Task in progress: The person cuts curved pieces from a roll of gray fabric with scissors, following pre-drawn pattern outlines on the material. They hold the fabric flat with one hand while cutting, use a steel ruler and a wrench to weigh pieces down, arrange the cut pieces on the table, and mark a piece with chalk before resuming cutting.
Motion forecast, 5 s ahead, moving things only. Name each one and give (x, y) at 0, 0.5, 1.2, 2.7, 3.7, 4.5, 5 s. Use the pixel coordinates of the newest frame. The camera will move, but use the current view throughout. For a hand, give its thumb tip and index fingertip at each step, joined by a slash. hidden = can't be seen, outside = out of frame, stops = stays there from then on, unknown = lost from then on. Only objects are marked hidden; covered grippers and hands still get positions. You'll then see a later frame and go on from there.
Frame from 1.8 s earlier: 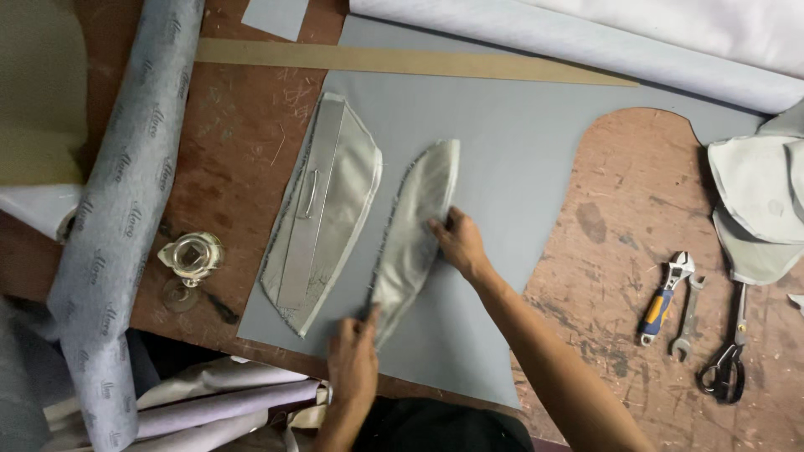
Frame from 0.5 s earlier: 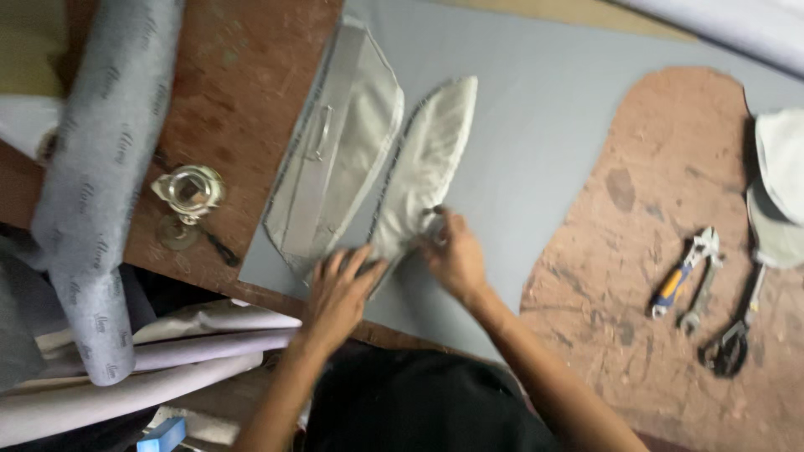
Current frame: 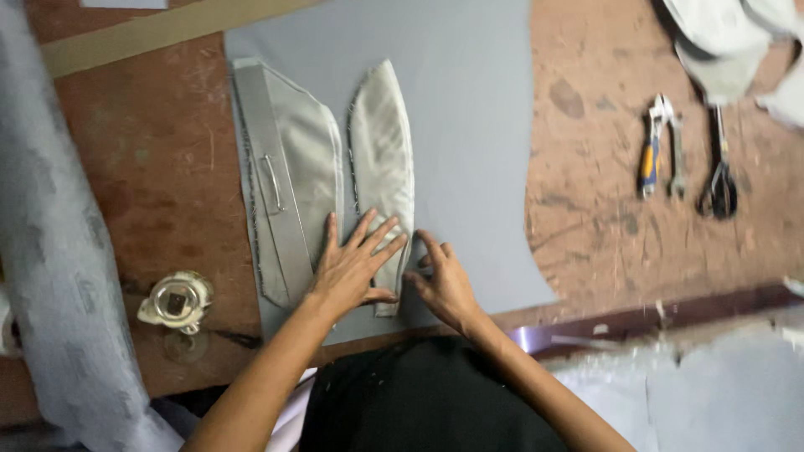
silver tape measure: (177, 301) (177, 301) (177, 301) hidden (185, 296) (394, 188) (396, 152)
left hand: (393, 299)/(403, 236) (386, 302)/(404, 233) (392, 294)/(410, 244) (413, 141)/(402, 85) (230, 313)/(189, 267) (411, 214)/(401, 161) (374, 192)/(367, 161)
right hand: (408, 276)/(420, 232) (399, 275)/(413, 264) (395, 277)/(416, 245) (388, 311)/(410, 251) (430, 278)/(439, 249) (424, 280)/(435, 248) (424, 283)/(433, 252)

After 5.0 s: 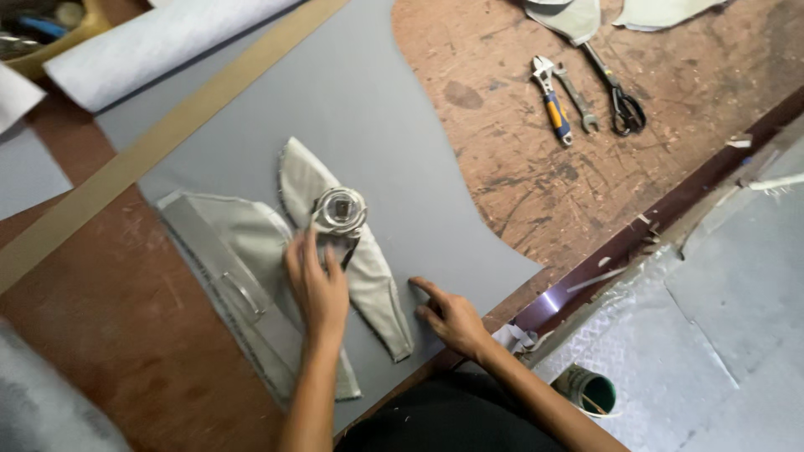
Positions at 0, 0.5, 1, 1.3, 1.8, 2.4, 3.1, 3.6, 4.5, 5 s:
adjustable wrench with blue and yellow handle: (551, 100) (551, 100) (550, 105) (503, 130) (264, 246) (267, 255) (277, 264) stops
left hand: (337, 255)/(318, 230) (389, 342)/(381, 312) (402, 371)/(396, 337) (353, 380)/(348, 348) (315, 381)/(289, 351) (283, 334)/(269, 299) (350, 314)/(342, 276) (438, 305)/(432, 270) (401, 295)/(397, 291) (305, 382)/(300, 370)
right hand: (422, 310)/(416, 278) (451, 173)/(455, 155) (541, 120)/(561, 127) (502, 153)/(499, 151) (276, 269)/(287, 248) (303, 291)/(307, 263) (405, 274)/(413, 256) (518, 232)/(518, 228) (535, 104)/(546, 84) unknown

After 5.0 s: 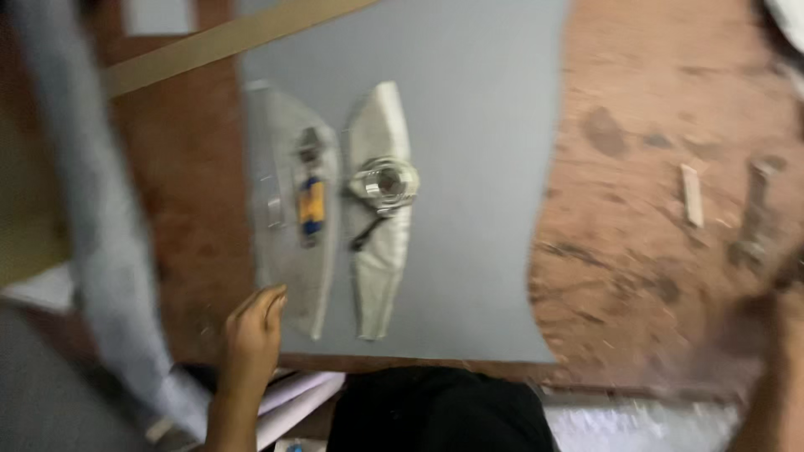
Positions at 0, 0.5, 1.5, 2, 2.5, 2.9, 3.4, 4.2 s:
black-handled scissors: hidden hidden (392, 393) (386, 392) (382, 391) (369, 387) (346, 379) (326, 368)
gray fabric sheet: (440, 157) (440, 157) (440, 157) (447, 243) stops
left hand: (277, 303)/(281, 292) (264, 309)/(268, 295) (328, 364)/(344, 361) (335, 355)/(345, 361) (335, 356)/(344, 362) (335, 358)/(342, 364) (335, 362)/(342, 368) (334, 374)/(339, 381)

